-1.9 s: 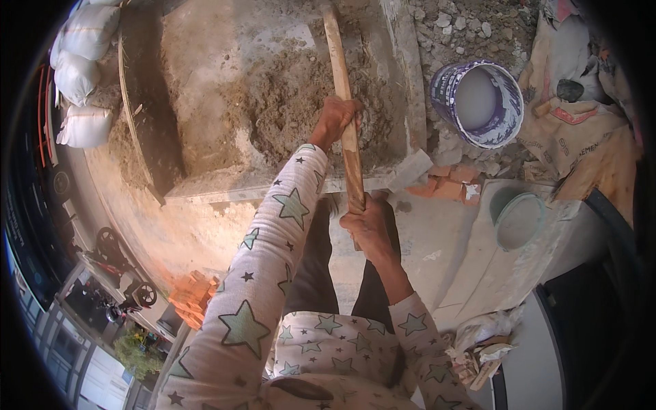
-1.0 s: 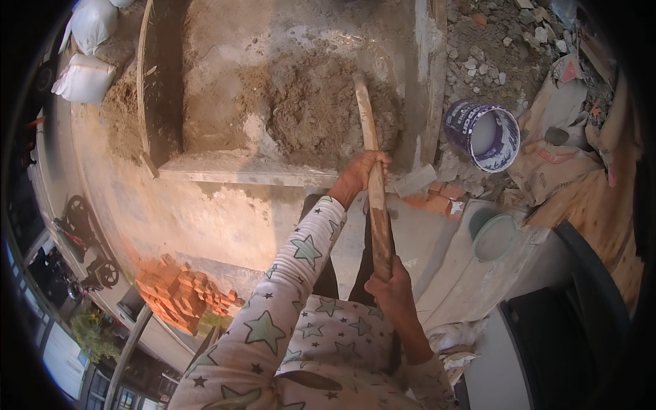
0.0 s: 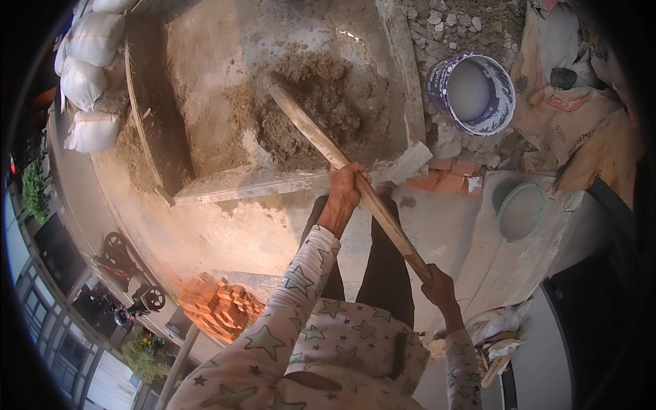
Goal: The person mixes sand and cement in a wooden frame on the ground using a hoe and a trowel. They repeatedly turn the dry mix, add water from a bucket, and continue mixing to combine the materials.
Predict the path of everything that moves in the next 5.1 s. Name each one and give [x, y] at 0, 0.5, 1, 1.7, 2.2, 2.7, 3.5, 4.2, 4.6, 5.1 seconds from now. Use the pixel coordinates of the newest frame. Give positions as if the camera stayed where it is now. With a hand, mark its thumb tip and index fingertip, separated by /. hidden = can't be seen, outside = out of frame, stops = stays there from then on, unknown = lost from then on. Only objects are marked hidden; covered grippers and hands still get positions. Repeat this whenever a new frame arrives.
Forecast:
wooden-handled hoe: [333, 156] [345, 155] [347, 98] [367, 125] [364, 150] [348, 156] [332, 164] [352, 158] [257, 152] [220, 168]
left hand: [362, 164]/[353, 164] [366, 153]/[361, 157] [365, 95]/[359, 96] [384, 137]/[380, 139] [390, 156]/[389, 160] [375, 152]/[373, 158] [371, 173]/[366, 175] [370, 152]/[368, 156] [271, 139]/[272, 141] [247, 163]/[248, 166]
right hand: [425, 284]/[427, 271] [432, 272]/[433, 260] [413, 238]/[415, 224] [374, 260]/[383, 246] [364, 282]/[375, 267] [366, 312]/[379, 290] [442, 279]/[444, 267] [470, 251]/[469, 237] [393, 232]/[388, 216] [282, 211]/[279, 199]

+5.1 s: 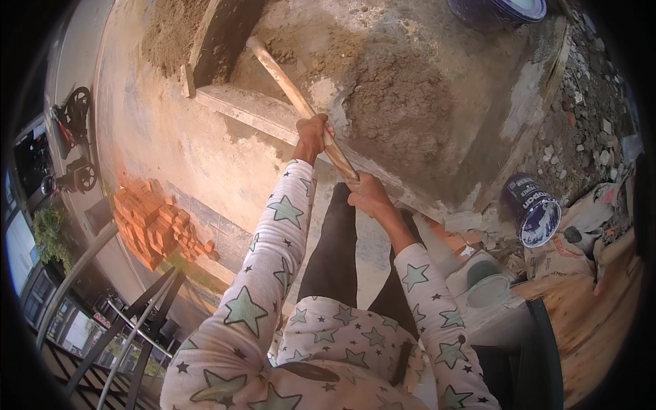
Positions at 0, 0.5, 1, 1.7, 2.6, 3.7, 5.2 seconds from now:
wooden-handled hoe: [300, 102] [345, 126] [389, 148] [319, 104] [349, 142] [319, 120] [415, 185]
left hand: [327, 117]/[325, 120] [370, 138]/[368, 141] [407, 141]/[403, 145] [340, 103]/[334, 103] [369, 154]/[367, 154] [342, 119]/[339, 121] [422, 165]/[418, 168]
right hand: [353, 198]/[351, 181] [403, 226]/[403, 208] [448, 282]/[450, 266] [394, 211]/[396, 197] [397, 254]/[399, 232] [409, 236]/[410, 223] [488, 308]/[493, 293]

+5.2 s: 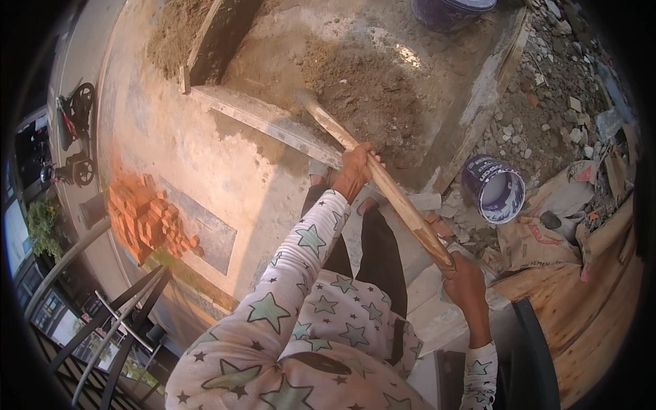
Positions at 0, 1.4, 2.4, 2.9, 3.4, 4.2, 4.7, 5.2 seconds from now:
wooden-handled hoe: [361, 157] [360, 158] [361, 162] [345, 146] [356, 143] [342, 145] [338, 148] [309, 157]
left hand: [372, 144]/[369, 147] [370, 153]/[368, 154] [366, 153]/[363, 154] [365, 154]/[363, 155] [360, 136]/[357, 139] [360, 149]/[358, 151] [354, 153]/[353, 155] [327, 129]/[325, 130]
right hand: [448, 279]/[452, 262] [400, 299]/[406, 285] [387, 283]/[393, 273] [402, 261]/[407, 253] [381, 268]/[388, 258] [393, 262]/[398, 256] [390, 267]/[397, 261] [478, 228]/[485, 214]

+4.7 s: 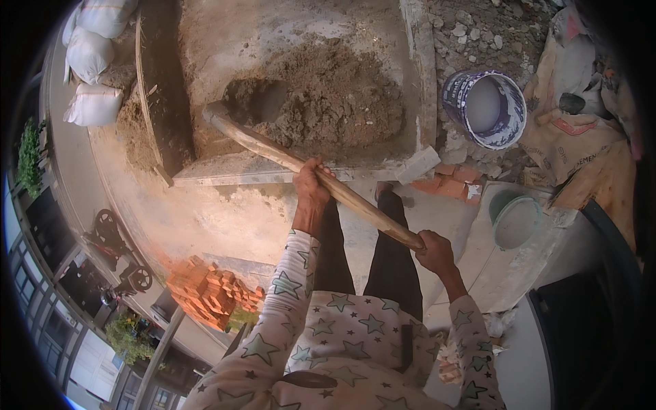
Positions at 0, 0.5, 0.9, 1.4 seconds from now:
wooden-handled hoe: [297, 166] [283, 187] [289, 191] [273, 203]
purple bucket with white-stained rim: [486, 108] [486, 108] [485, 104] [470, 105]
left hand: [317, 160]/[317, 162] [282, 153]/[283, 153] [294, 164]/[291, 166] [284, 196]/[278, 189]
right hand: [416, 251]/[421, 241] [489, 164]/[488, 143] [490, 145]/[488, 143] [503, 145]/[498, 144]

